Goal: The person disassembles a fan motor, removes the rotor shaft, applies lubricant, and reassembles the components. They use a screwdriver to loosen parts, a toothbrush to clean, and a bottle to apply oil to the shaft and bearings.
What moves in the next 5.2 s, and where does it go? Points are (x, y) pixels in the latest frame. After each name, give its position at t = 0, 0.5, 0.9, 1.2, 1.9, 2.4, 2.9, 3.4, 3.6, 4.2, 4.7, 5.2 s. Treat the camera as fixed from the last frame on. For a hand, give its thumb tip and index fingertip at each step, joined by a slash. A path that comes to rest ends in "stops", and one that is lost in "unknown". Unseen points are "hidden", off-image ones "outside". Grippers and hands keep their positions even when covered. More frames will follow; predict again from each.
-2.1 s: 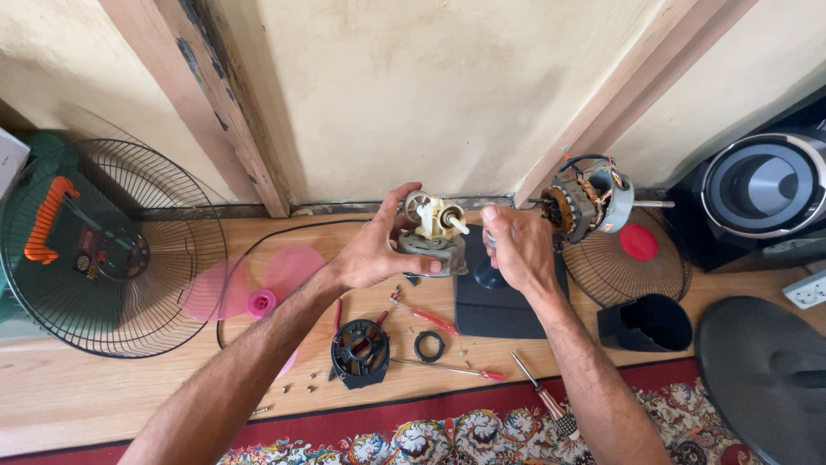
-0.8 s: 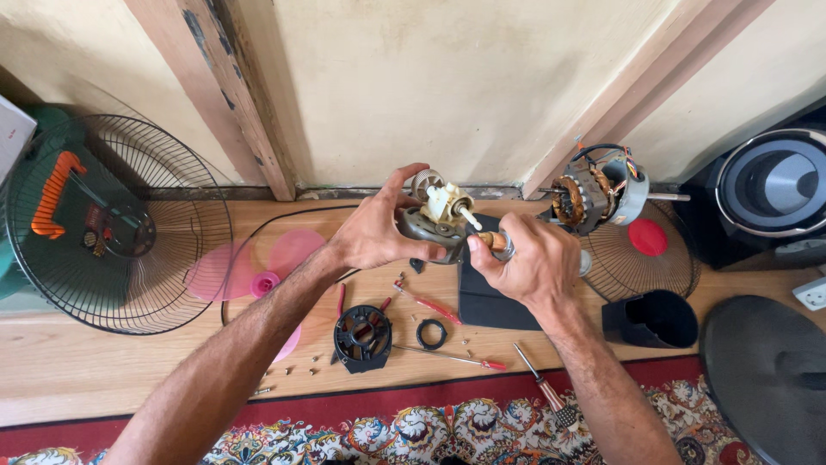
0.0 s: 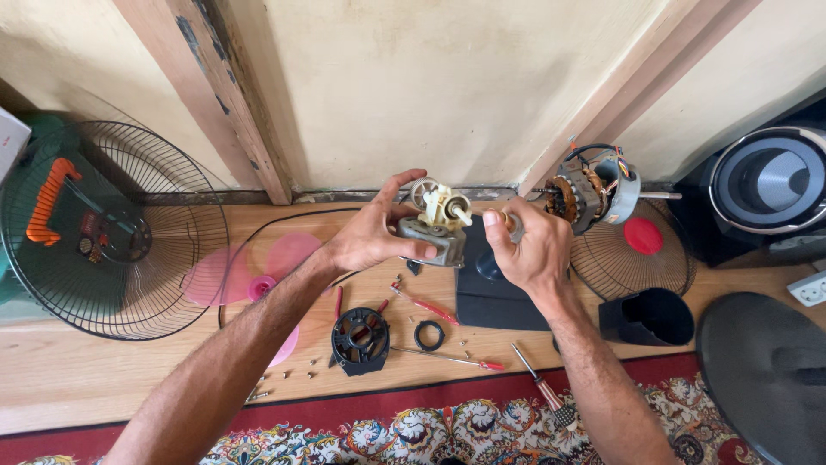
grey metal motor end cover with white gearbox: (435, 223) (438, 235) (410, 240) (398, 250) (414, 274) (417, 280) (403, 279) (397, 262) (393, 261) (393, 257) (390, 250) (392, 257)
small clear oil bottle: (511, 226) (508, 228) (466, 238) (446, 254) (437, 263) stops
red and clear toothbrush: (425, 304) (425, 304) (425, 304) (425, 304) (425, 304) (426, 299) (427, 295) (446, 255) (449, 250) (450, 247) (452, 236) (446, 246)
left hand: (429, 256)/(422, 172) (430, 262)/(426, 183) (409, 265)/(398, 199) (395, 272)/(380, 211) (409, 297)/(410, 236) (414, 301)/(411, 241) (396, 302)/(396, 237) (389, 288)/(394, 215) (387, 287)/(392, 213) (387, 281)/(394, 210) (387, 278)/(391, 204) (385, 283)/(396, 210)
right hand: (488, 212)/(503, 224) (488, 214)/(499, 231) (452, 233)/(461, 215) (430, 255)/(439, 235) (444, 270)/(450, 247) (419, 304)/(415, 297) (423, 297)/(419, 290) (452, 262)/(451, 248) (455, 256)/(459, 241) (459, 253)/(461, 237) (457, 244)/(460, 229) (452, 252)/(452, 236)

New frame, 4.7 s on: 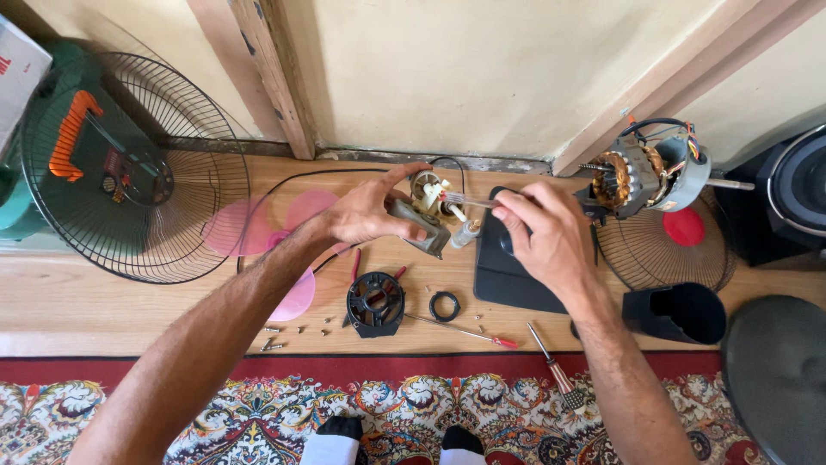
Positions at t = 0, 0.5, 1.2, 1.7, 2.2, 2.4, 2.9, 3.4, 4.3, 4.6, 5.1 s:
grey metal motor end cover with white gearbox: (422, 213) (424, 220) (419, 215) (423, 212) (421, 207) (422, 204) (420, 188) (427, 185) (422, 197) (423, 199) (424, 205)
red and clear toothbrush: (490, 204) (484, 213) (480, 207) (476, 209) (482, 199) (472, 208) (502, 178) (475, 191) (501, 184) (496, 199) (503, 200)
left hand: (417, 241)/(427, 164) (414, 247)/(432, 172) (412, 241)/(428, 166) (411, 247)/(432, 158) (415, 246)/(428, 155) (415, 240)/(426, 150) (413, 215)/(413, 134) (414, 213)/(417, 132) (406, 218)/(418, 148) (407, 217)/(423, 150) (404, 223)/(428, 157)
right hand: (495, 213)/(499, 198) (489, 220)/(491, 204) (481, 217)/(485, 199) (482, 217)/(484, 202) (482, 209)/(492, 197) (474, 212)/(483, 199) (508, 190)/(513, 175) (479, 199)/(485, 184) (502, 193)/(508, 177) (501, 200)/(507, 184) (510, 203)/(515, 185)

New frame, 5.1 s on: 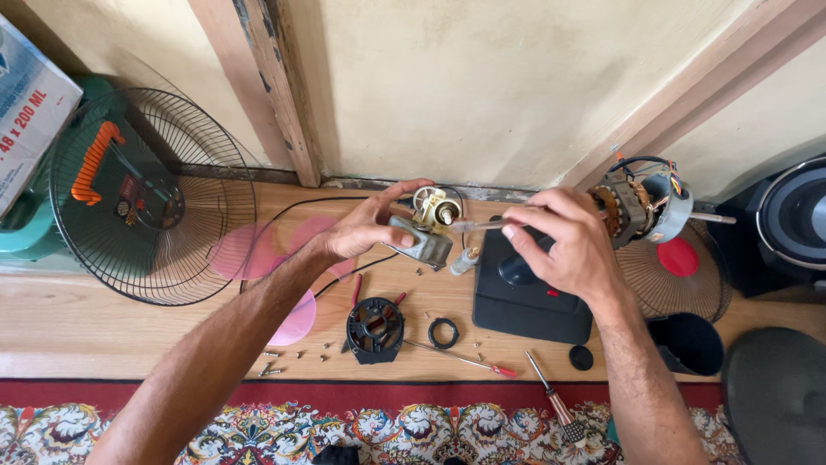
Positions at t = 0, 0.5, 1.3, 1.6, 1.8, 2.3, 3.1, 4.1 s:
red and clear toothbrush: (503, 225) (498, 212) (502, 209) (503, 210) (502, 216) (508, 207) (503, 217) (503, 216)
left hand: (409, 245)/(431, 183) (421, 254)/(441, 189) (425, 252)/(440, 187) (427, 253)/(439, 187) (426, 255)/(438, 184) (424, 264)/(439, 177) (412, 263)/(435, 176) (414, 277)/(437, 180)

